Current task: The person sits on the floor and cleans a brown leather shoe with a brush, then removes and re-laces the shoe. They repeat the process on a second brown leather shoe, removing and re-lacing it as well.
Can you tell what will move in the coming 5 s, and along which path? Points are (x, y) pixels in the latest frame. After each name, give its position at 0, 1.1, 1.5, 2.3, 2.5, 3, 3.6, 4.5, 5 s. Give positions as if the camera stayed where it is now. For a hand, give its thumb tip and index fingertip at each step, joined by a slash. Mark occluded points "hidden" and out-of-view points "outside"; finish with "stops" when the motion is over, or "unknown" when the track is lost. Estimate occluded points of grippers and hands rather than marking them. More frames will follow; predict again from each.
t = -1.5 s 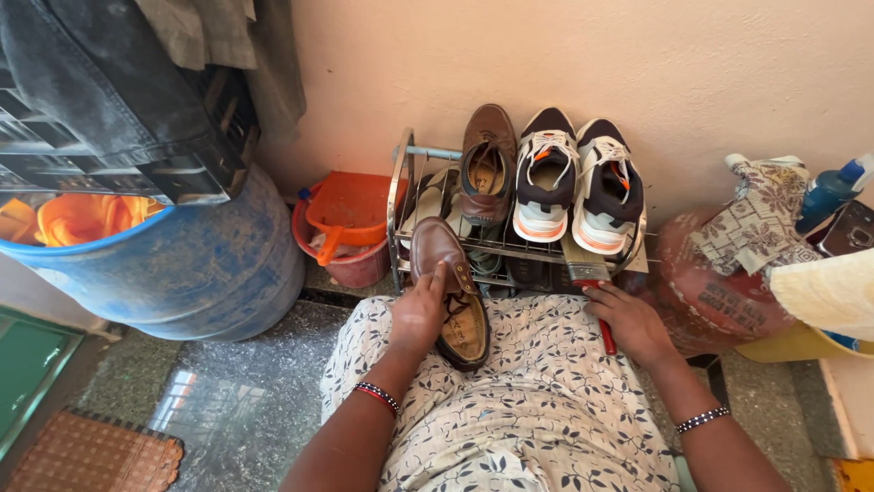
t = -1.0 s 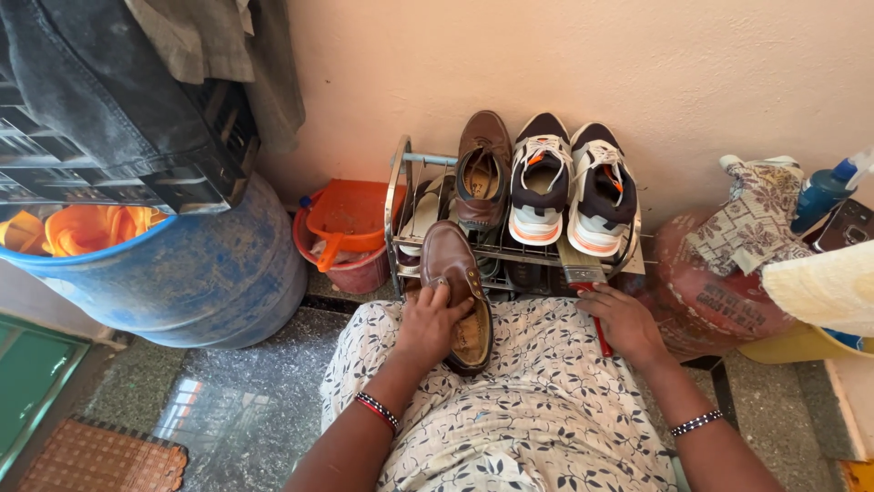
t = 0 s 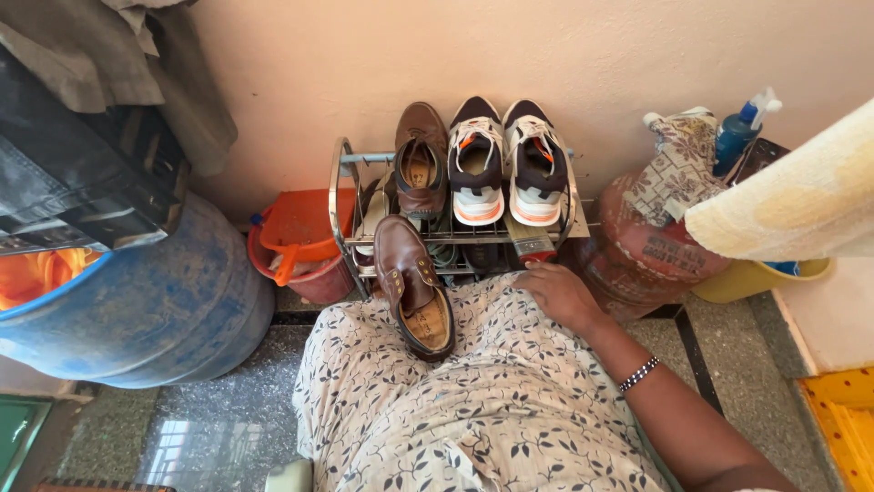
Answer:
brown leather shoe: (412, 287) (412, 287) (418, 289) (340, 148) (344, 162) (341, 168) (354, 163) stops
brown leather shoe: (419, 160) (419, 160) (419, 160) (419, 160) (419, 160) (419, 160) (406, 147) (411, 252) (435, 289)
brown shoelace: (419, 138) (419, 138) (419, 138) (419, 138) (419, 138) (419, 138) (419, 138) (419, 138) (438, 286)
left hand: (294, 258)/(290, 231) (405, 283)/(401, 249) (373, 322)/(340, 299) (386, 339)/(371, 312) (388, 331)/(374, 302) (402, 340)/(398, 307) (381, 339)/(377, 300) (438, 322)/(405, 285) (427, 341)/(419, 318)
right hand: (530, 291)/(516, 283) (485, 311)/(480, 286) (447, 312)/(459, 281) (378, 177)/(383, 127) (376, 165)/(372, 116) (378, 183)/(374, 146) (390, 168)/(405, 153) (463, 363)/(458, 357) (465, 328)/(462, 313)

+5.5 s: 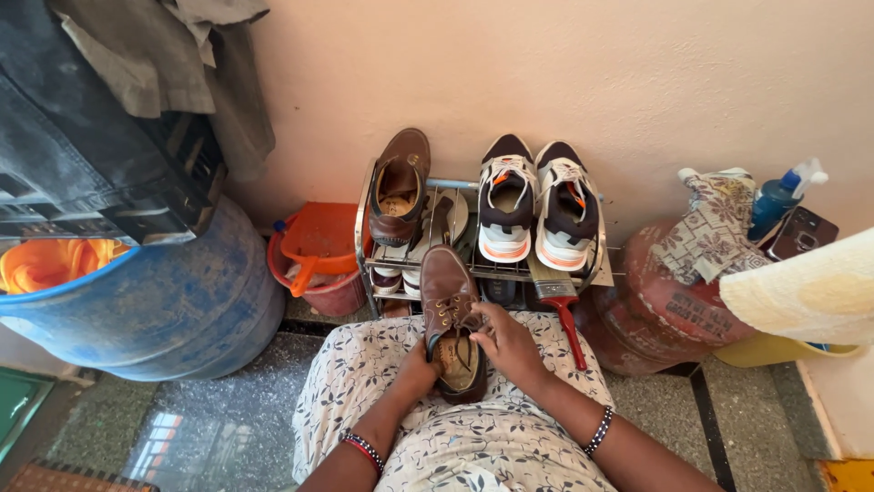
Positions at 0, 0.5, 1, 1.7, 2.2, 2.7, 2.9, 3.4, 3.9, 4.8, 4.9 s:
left hand: (441, 365)/(435, 340) (440, 348)/(418, 325) (448, 330)/(442, 315) (432, 313)/(437, 309) (422, 307)/(429, 306) (374, 280)/(384, 276) (378, 279)/(383, 270) (422, 320)/(435, 312) (438, 321)/(442, 307) stops
right hand: (471, 337)/(476, 307) (478, 328)/(474, 321) (471, 329)/(462, 307) (460, 335)/(460, 311) (479, 335)/(484, 336) (515, 318)/(517, 318) (517, 315)/(522, 317) (476, 337)/(471, 345) (460, 320)/(455, 310) stops

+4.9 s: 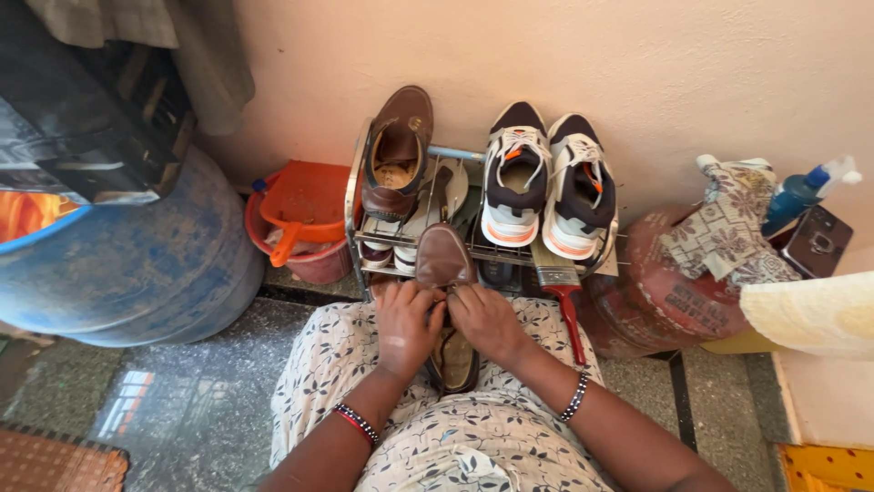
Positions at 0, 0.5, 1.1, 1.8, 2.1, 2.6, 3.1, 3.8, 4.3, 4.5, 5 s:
left hand: (441, 306)/(438, 296) (443, 307)/(438, 304) (443, 309)/(438, 306) (438, 314)/(434, 310) (437, 311)/(433, 308) (437, 305)/(434, 294) (443, 307)/(435, 298) (368, 255)/(364, 249) (430, 299)/(428, 294) (444, 309)/(435, 296) (436, 307)/(431, 304)
right hand: (456, 310)/(454, 299) (454, 310)/(454, 297) (453, 309)/(456, 297) (461, 302)/(460, 301) (450, 312)/(452, 295) (461, 298)/(456, 298) (471, 283)/(463, 288) (576, 308)/(551, 304) (463, 306)/(459, 294) (455, 316)/(453, 298) (456, 316)/(460, 307)

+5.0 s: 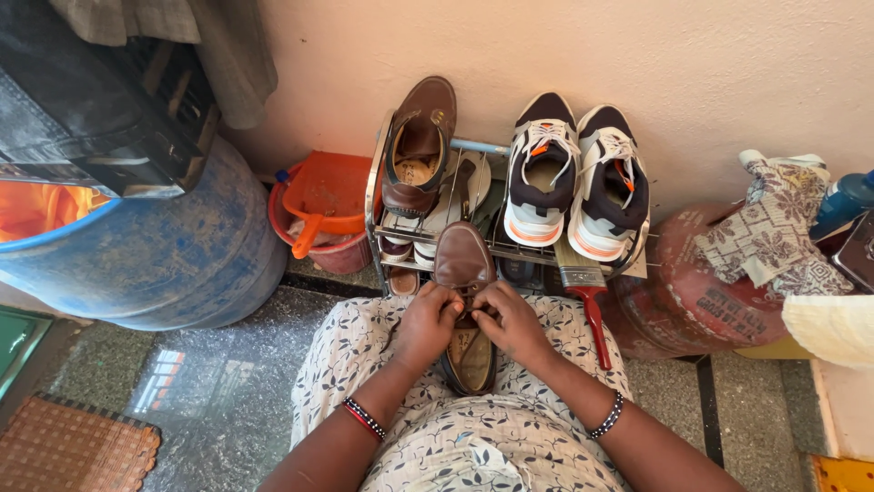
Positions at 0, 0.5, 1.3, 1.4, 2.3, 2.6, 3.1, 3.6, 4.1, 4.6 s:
brown shoelace: (466, 297) (463, 298) (469, 294) (468, 293) (469, 300) (468, 296) (469, 295) (472, 296) (485, 296) (477, 291)
left hand: (456, 308)/(452, 304) (427, 279)/(426, 288) (408, 259)/(393, 245) (453, 289)/(436, 266) (461, 325)/(448, 282) (442, 322)/(436, 281) (446, 320)/(451, 284) (459, 310)/(458, 296) (461, 318)/(451, 300) (455, 314)/(459, 298)
right hand: (477, 318)/(481, 309) (499, 310)/(493, 295) (547, 377)/(527, 380) (524, 343)/(507, 343) (490, 322)/(489, 288) (498, 317)/(493, 285) (497, 324)/(490, 285) (492, 311)/(497, 302) (508, 301)/(502, 283) (597, 440)/(553, 415)

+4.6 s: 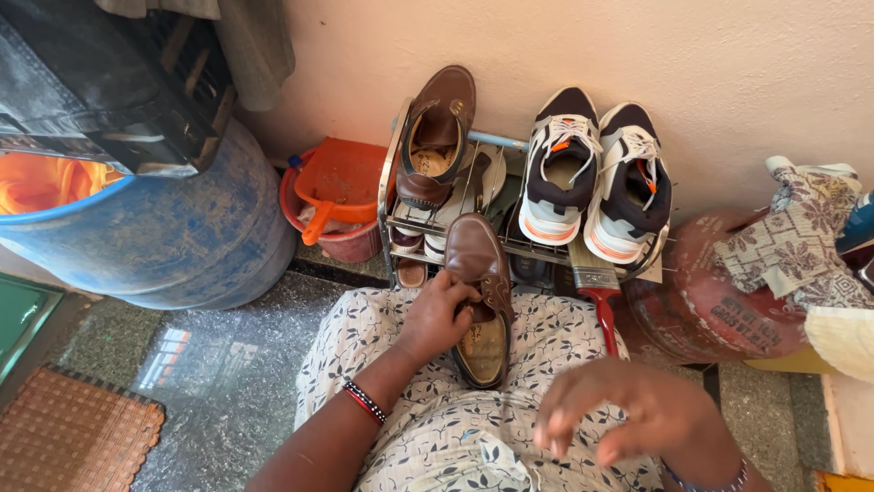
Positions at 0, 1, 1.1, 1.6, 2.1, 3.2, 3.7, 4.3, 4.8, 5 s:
brown shoelace: (490, 291) (467, 295) (467, 295) (473, 288) (475, 291) (471, 290) (478, 299) (472, 283) (457, 280) (435, 268)
left hand: (466, 313)/(472, 297) (453, 275)/(453, 276) (460, 278)/(456, 275) (440, 269)/(447, 270) (457, 289)/(453, 287) (458, 273)/(468, 277) (461, 283)/(471, 290) (445, 283)/(442, 282) (422, 258)/(424, 265) (365, 232)/(376, 237)
right hand: (619, 455)/(573, 426) (500, 323)/(504, 302) (501, 324)/(505, 301) (511, 316)/(517, 293) (510, 315)/(517, 293) (487, 324)/(489, 291) (496, 319)/(498, 280) (507, 312)/(517, 265) stops

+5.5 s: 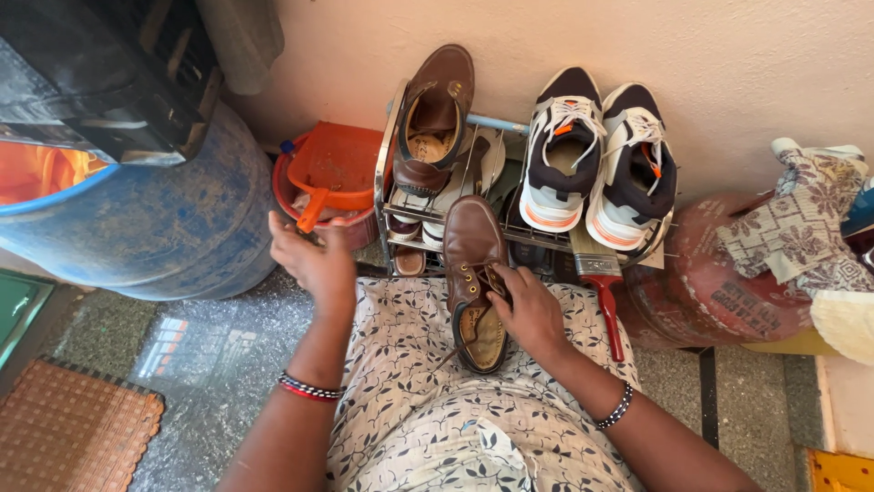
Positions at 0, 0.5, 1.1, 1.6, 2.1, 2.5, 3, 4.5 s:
brown shoelace: (472, 279) (488, 282) (463, 371) (467, 272) (472, 274) (464, 272) (467, 277) hidden
left hand: (339, 223)/(269, 214) (478, 307)/(450, 267) (452, 298)/(446, 273) (443, 288)/(436, 259) (452, 302)/(472, 278) (445, 279)/(445, 271) (444, 276)/(445, 276) (313, 225)/(296, 203)
right hand: (492, 296)/(501, 268) (514, 285)/(508, 276) (511, 417)/(499, 399) (487, 312)/(498, 280) (497, 299)/(507, 283) (499, 300)/(510, 284) (492, 298)/(509, 290) (513, 287)/(523, 281)

